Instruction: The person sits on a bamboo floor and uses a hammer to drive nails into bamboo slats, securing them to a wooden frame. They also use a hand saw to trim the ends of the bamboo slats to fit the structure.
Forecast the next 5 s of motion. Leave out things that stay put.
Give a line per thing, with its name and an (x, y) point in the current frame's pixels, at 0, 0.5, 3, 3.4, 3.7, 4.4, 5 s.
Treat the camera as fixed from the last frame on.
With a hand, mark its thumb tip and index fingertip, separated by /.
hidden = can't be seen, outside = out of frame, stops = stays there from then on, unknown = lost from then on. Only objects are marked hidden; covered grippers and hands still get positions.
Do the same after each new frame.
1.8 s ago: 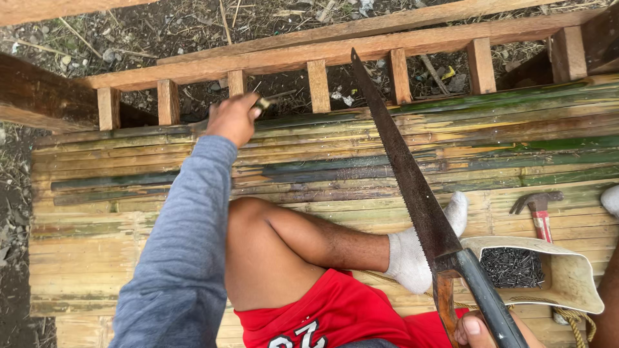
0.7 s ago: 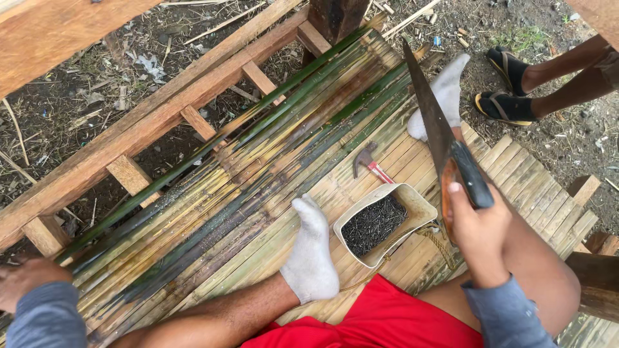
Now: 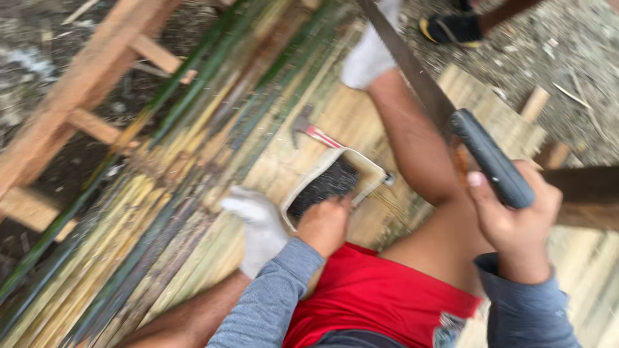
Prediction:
hand saw: (435, 102) (525, 176) (455, 107) stops
red-handled claw hammer: (324, 138) (324, 138) (324, 138) (328, 147) (316, 160) (337, 89) (294, 1)
plastic container of nails: (331, 189) (364, 202) hidden (278, 204) (268, 218) (276, 219) hidden
green bamboo slat: (111, 159) (111, 159) (111, 159) (111, 159) (111, 159) (111, 159) (172, 101)
left hand: (344, 213)/(346, 202) (373, 210)/(363, 212) (338, 203)/(335, 195) (264, 229)/(261, 217) (260, 225)/(254, 214) (236, 92)/(234, 86) (206, 60)/(202, 48)
right hand: (467, 171)/(481, 175) (541, 253)/(549, 247) (293, 174)/(286, 169) (341, 159)/(344, 145) (351, 182)/(361, 169) (341, 112)/(338, 111) (300, 24)/(304, 6)

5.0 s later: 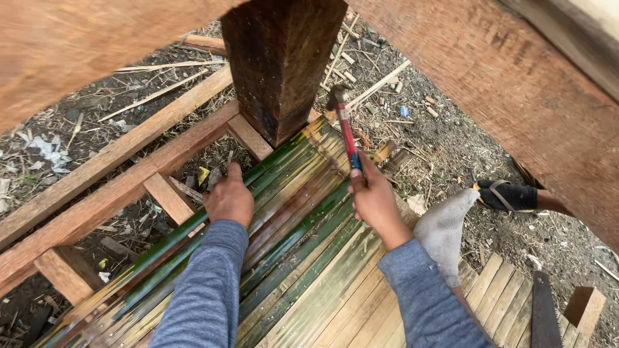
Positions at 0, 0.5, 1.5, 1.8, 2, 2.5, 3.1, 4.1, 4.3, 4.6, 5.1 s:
red-handled claw hammer: (347, 135) (353, 143) (343, 136) (348, 122) (344, 146) (347, 145) (365, 161) (352, 134) (337, 132) (338, 139) (360, 103)
green bamboo slat: (179, 237) (188, 227) (198, 218) (197, 217) (197, 221) (187, 234) (184, 232) (175, 232) (169, 232) (168, 236) (167, 248)
left hand: (235, 184)/(234, 167) (294, 145)/(293, 138) (318, 114)/(317, 119) (317, 116)/(316, 120) (314, 117)/(314, 117) (252, 167)/(240, 176) (253, 166)/(240, 182) (253, 166)/(240, 181) (254, 166)/(242, 186) (256, 166)/(245, 183) (254, 172)/(242, 185)
right hand: (353, 171)/(360, 149) (354, 174)/(359, 155) (344, 172)/(350, 152) (345, 167)/(353, 145) (349, 175)/(354, 158) (350, 174)/(355, 159) (360, 194)/(364, 177) (344, 171)/(345, 177) (341, 170)/(345, 182) (344, 173)/(346, 185) (361, 147)/(362, 148)

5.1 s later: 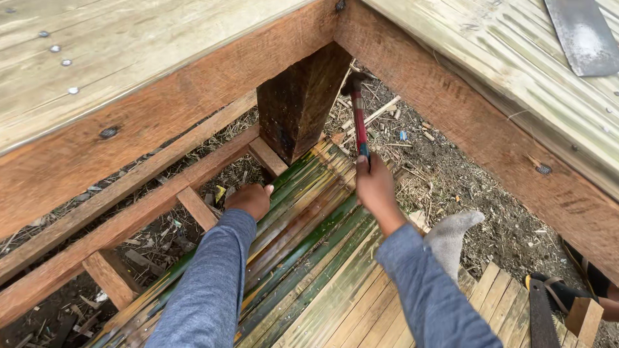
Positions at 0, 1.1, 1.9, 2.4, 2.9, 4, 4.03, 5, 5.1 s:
red-handled claw hammer: (360, 124) (353, 126) (363, 153) (346, 151) (359, 153) (362, 144) (361, 147) (391, 235) (387, 240)
green bamboo slat: (198, 251) (200, 241) (204, 238) (204, 239) (204, 243) (201, 250) (200, 252) (108, 319) (130, 314)
left hand: (269, 185)/(258, 198) (270, 181)/(258, 197) (268, 181)/(256, 197) (268, 182)/(255, 197) (268, 184)/(256, 201) (270, 184)/(258, 205) (270, 184)/(258, 207) (192, 243)/(178, 255) (191, 258)/(178, 269)
right hand: (362, 160)/(363, 161) (387, 139)/(377, 124) (365, 169)/(351, 174) (345, 179)/(336, 191) (348, 179)/(345, 189) (364, 179)/(375, 180) (367, 181)/(377, 182) (391, 281)/(400, 271) (383, 289)/(392, 273)

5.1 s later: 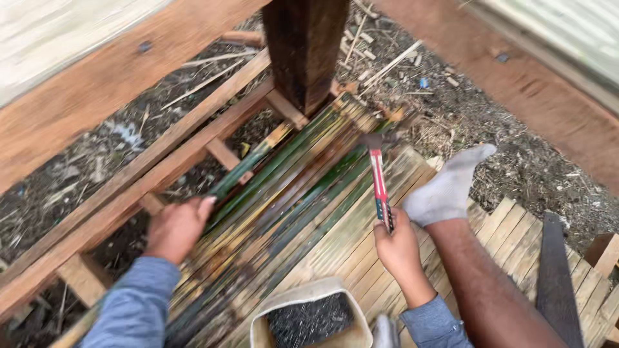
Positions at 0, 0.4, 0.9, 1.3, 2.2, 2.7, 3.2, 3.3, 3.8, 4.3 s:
red-handled claw hammer: (379, 182) (338, 187) (336, 205) (383, 231) (374, 261) (356, 263) (350, 235) (341, 224) (273, 189) (278, 191)
green bamboo slat: (160, 242) (175, 296) (165, 307) (130, 310) (174, 287) (178, 280) (130, 292) (127, 291) (135, 283) (145, 271)
left hand: (207, 202)/(197, 213) (231, 241)/(218, 247) (224, 249)/(213, 255) (195, 255)/(191, 255) (297, 321)/(298, 315) (235, 241)/(233, 230) (208, 214)/(210, 207) (198, 211)/(200, 200) (200, 230)/(194, 212) (237, 174)/(235, 170)
right hand: (375, 224)/(385, 211) (351, 241)/(359, 210) (361, 239)/(363, 205) (415, 269)/(404, 240) (388, 301)/(394, 278) (369, 301)/(373, 278) (361, 274)/(368, 252) (353, 261)/(358, 239) (293, 216)/(295, 214) (295, 218)/(294, 224)

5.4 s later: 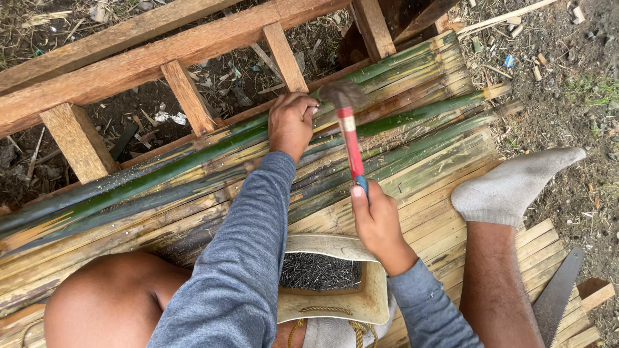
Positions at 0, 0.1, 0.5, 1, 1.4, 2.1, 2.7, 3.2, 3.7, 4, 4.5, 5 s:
red-handled claw hammer: (352, 145) (363, 150) (370, 143) (351, 143) (346, 143) (439, 222) (438, 205) (422, 209) (474, 139) (481, 90) (474, 91) (461, 70)
green bamboo slat: (174, 169) (173, 168) (172, 169) (172, 164) (174, 160) (198, 163) (254, 115) (259, 110) (251, 106) (251, 108) (253, 114) (244, 113)
left hand: (313, 108)/(314, 104) (312, 108)/(313, 104) (313, 109)/(313, 106) (313, 110)/(313, 107) (315, 109)/(315, 104) (306, 120)/(308, 106) (357, 71)/(346, 74) (362, 68)/(349, 76) (361, 68)/(352, 72) (364, 67)/(354, 71) (370, 66)/(360, 71) (364, 71)/(352, 75)
right hand: (357, 186)/(358, 191) (357, 187)/(358, 193) (368, 183)/(368, 193) (350, 187)/(357, 193) (354, 191)/(362, 197) (427, 257)/(419, 270) (422, 247)/(412, 253) (414, 245)/(407, 248) (453, 184)/(459, 166) (463, 132)/(466, 122) (458, 128)/(459, 121) (449, 116)/(447, 115)

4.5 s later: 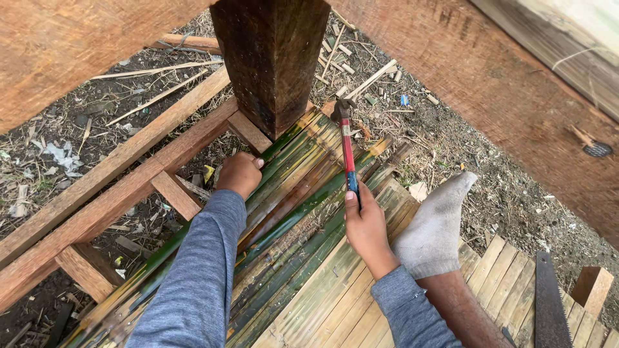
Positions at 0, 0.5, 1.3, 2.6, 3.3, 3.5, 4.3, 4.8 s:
red-handled claw hammer: (348, 153) (332, 137) (335, 134) (335, 133) (393, 294) (403, 260) (352, 125) (328, 177)
green bamboo slat: (174, 242) (169, 241) (169, 243) (181, 238) (139, 272) stops
left hand: (261, 159)/(257, 164) (261, 163)/(255, 168) (261, 163)/(256, 173) (254, 176)/(250, 175) outside outside outside (265, 157)/(266, 152)
right hand: (349, 190)/(352, 179) (340, 179)/(343, 175) (340, 177)/(342, 192) (343, 176)/(345, 192) outside (394, 321)/(397, 297) (347, 168)/(348, 177) (343, 223)/(341, 234)

